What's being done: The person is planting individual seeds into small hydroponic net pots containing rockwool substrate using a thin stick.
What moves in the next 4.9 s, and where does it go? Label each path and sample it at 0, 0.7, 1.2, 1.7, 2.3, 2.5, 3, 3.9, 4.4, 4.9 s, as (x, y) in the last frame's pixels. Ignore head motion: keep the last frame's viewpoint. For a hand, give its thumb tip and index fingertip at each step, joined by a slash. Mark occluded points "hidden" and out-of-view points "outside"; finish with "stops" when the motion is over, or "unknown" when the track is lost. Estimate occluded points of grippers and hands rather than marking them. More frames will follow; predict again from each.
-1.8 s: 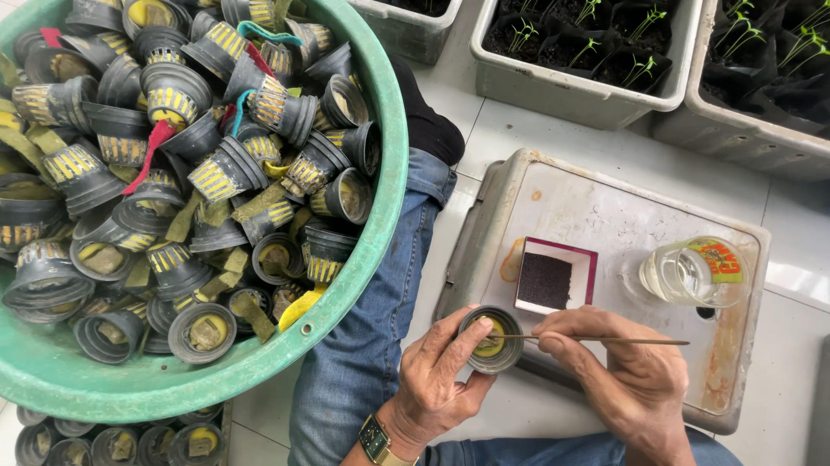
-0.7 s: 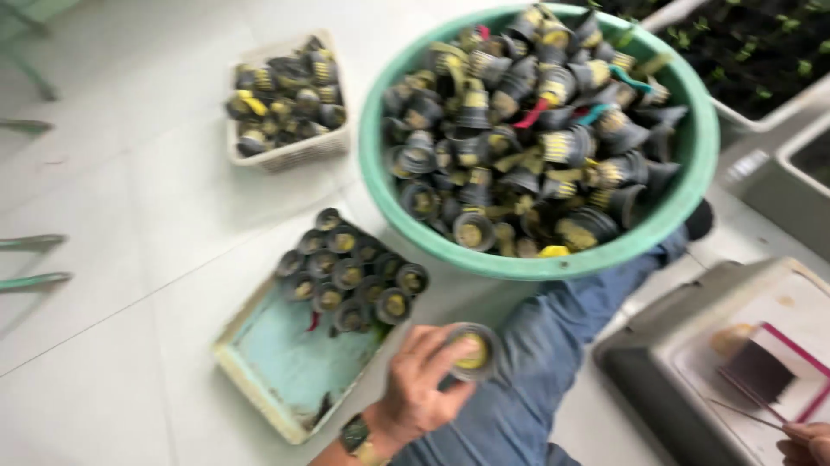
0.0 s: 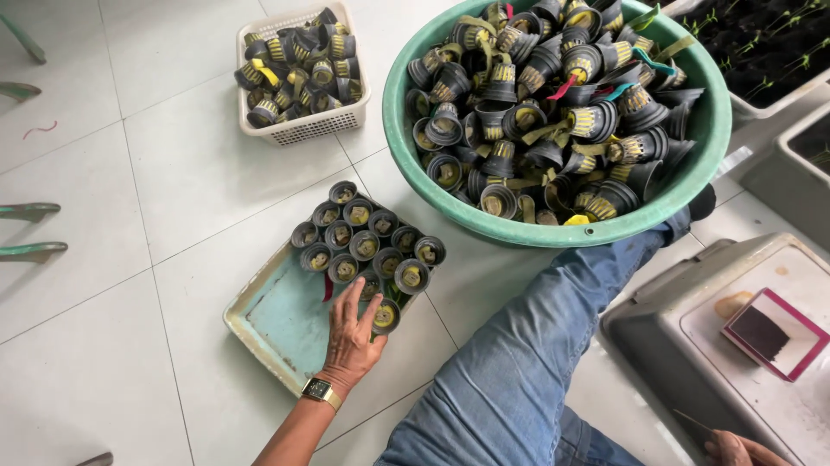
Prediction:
black net pot with yellow sponge: (383, 315) (389, 303) (399, 299) hidden hidden hidden hidden hidden hidden hidden
black net pot with yellow wick: (607, 202) (607, 202) (607, 202) (607, 202) (596, 189) (644, 179) (819, 350) (801, 363) stops
thin wooden stick: (716, 432) (716, 438) (748, 456) (746, 465) (699, 439) (711, 448) outside outside outside outside
left hand: (380, 332)/(376, 293) (388, 323)/(389, 282) (391, 310)/(399, 270) (571, 207)/(571, 199) (605, 205)/(584, 179) (646, 205)/(637, 159) (796, 365)/outside (775, 373)/(827, 318) (769, 371)/outside (778, 374)/(829, 332)
right hand: (730, 430)/(722, 441) (727, 434)/(721, 444) (731, 438)/(731, 447) (708, 434)/(712, 436) (673, 416)/(673, 420) (714, 436)/(703, 431) outside outside (828, 367)/outside outside

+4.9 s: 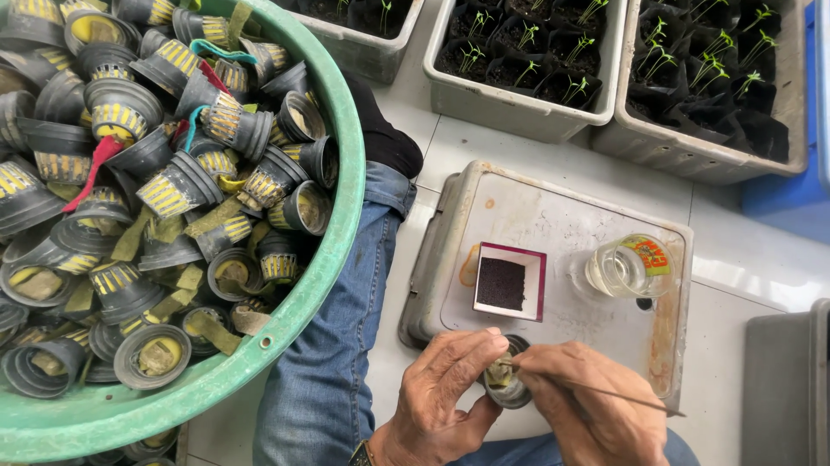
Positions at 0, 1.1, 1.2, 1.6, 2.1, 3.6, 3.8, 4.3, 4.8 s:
black net pot with yellow wick: (507, 371) (513, 374) (509, 370) (488, 363) (490, 374) (481, 359) (447, 336) (448, 327) (460, 330)
thin wooden stick: (593, 388) (632, 400) (673, 394) (801, 298) (693, 257) (721, 319) (685, 289) (593, 277) (570, 276)
left hand: (500, 387)/(499, 341) (505, 391)/(502, 343) (497, 393)/(505, 338) (468, 385)/(483, 325) (482, 376)/(492, 344) (466, 388)/(474, 328) (453, 370)/(434, 299) (453, 355)/(440, 294) (463, 364)/(459, 298)
right hand: (522, 378)/(529, 364) (547, 383)/(556, 370) (584, 382)/(586, 367) (737, 285)/(739, 276) (665, 255)/(667, 248) (689, 263)/(710, 253) (657, 267)/(671, 254) (568, 285)/(564, 275) (547, 286)/(546, 279)

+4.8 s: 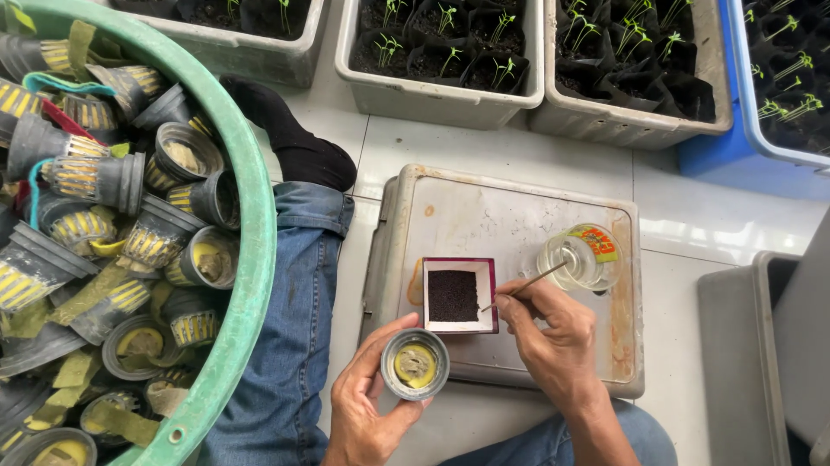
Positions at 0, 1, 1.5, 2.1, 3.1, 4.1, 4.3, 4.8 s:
black net pot with yellow wick: (415, 364) (413, 360) (402, 360) (433, 361) (414, 358) (421, 353) stops
thin wooden stick: (525, 285) (555, 270) (516, 300) (517, 299) (509, 298) (545, 286) (559, 280) (557, 284)
left hand: (424, 397)/(412, 326) (421, 393)/(410, 322) (415, 395)/(413, 317) (432, 397)/(434, 330) (423, 390)/(411, 318) (432, 389)/(417, 328) stops
right hand: (503, 299)/(501, 291) (536, 276)/(519, 269) (496, 317)/(491, 306) (499, 314)/(496, 300) (493, 312)/(490, 301) (561, 284)/(548, 279) (568, 284)/(556, 284) (563, 279)/(552, 286)

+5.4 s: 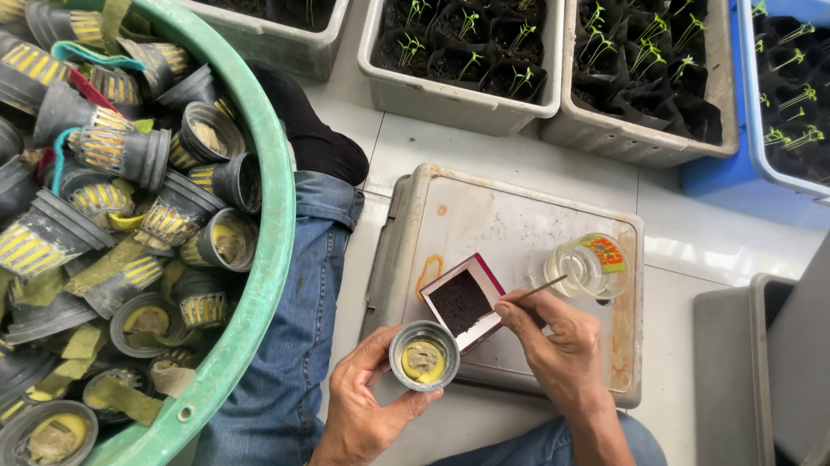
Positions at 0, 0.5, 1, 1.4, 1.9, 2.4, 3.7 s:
black net pot with yellow wick: (424, 357) (424, 357) (423, 354) (432, 362) (446, 371) (442, 370) (435, 369)
thin wooden stick: (523, 296) (521, 297) (575, 283) (575, 299) (544, 353) (536, 354) (554, 385)
left hand: (439, 394)/(419, 333) (439, 394)/(421, 335) (436, 390)/(419, 330) (441, 398)/(420, 329) (445, 402)/(435, 334) (450, 403)/(433, 334) (436, 394)/(434, 359)
right hand: (503, 307)/(504, 298) (502, 307)/(504, 298) (558, 293)/(549, 298) (577, 303)/(565, 306) (514, 364)/(507, 347) (503, 367)/(497, 350) (503, 368)/(512, 365)

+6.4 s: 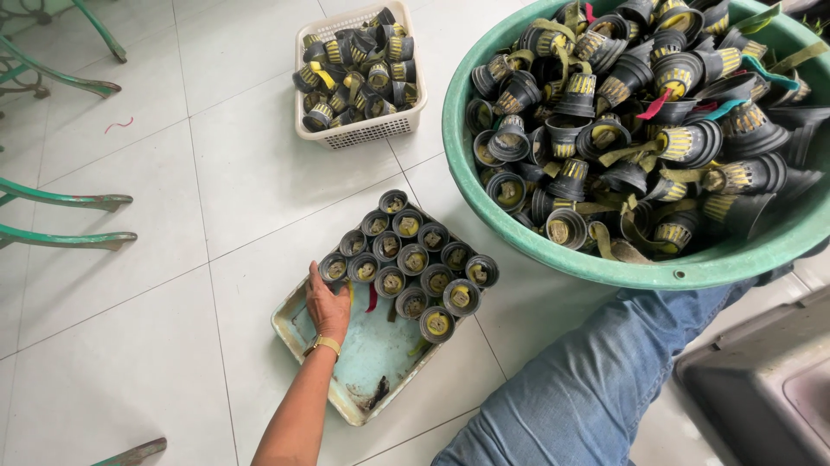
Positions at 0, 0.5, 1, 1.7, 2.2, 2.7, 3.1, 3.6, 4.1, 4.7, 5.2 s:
black net pot with olive wick: (687, 144) (687, 144) (709, 151) outside outside outside outside outside outside outside outside
left hand: (349, 284)/(311, 261) (393, 255)/(380, 247) (720, 171)/(742, 128) outside outside outside outside outside outside outside outside

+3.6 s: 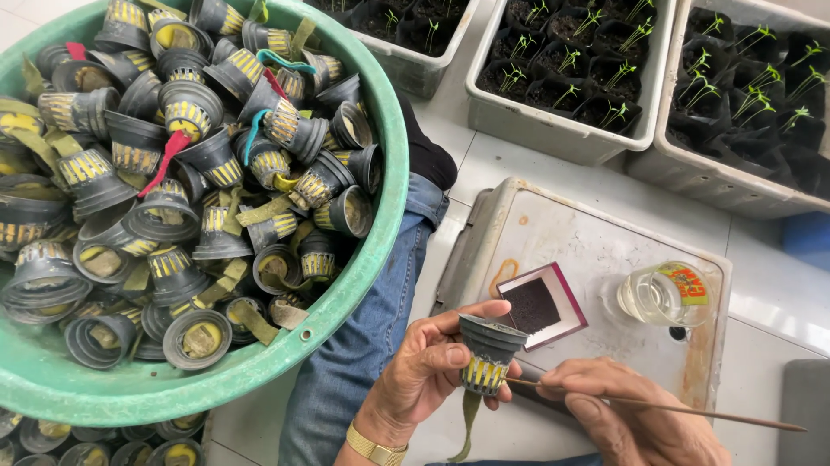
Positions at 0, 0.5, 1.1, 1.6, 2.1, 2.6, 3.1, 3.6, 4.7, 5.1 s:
black net pot with olive wick: (489, 353) (490, 354) (491, 347) (489, 330) (493, 337) (490, 326) (494, 326) (492, 328) (499, 336) (486, 326)
thin wooden stick: (655, 405) (645, 403) (594, 340) (612, 358) (593, 338) (595, 327) (615, 334) (591, 325) (578, 320) (620, 325)
left hand: (460, 351)/(503, 307) (465, 354)/(501, 303) (476, 352)/(497, 311) (481, 348)/(482, 287) (492, 349)/(486, 299) (470, 324)/(485, 281) (476, 324)/(486, 283) (479, 328)/(485, 289) (473, 325)/(490, 294) (480, 332)/(484, 282)
right hand: (581, 397)/(569, 382) (572, 393)/(560, 381) (546, 360)/(534, 352) (574, 364)/(562, 351) (548, 356)/(537, 347) (570, 341)/(556, 335) (572, 341)/(560, 333) (555, 341)/(542, 336) (565, 330)/(550, 328) (578, 335)/(566, 327)

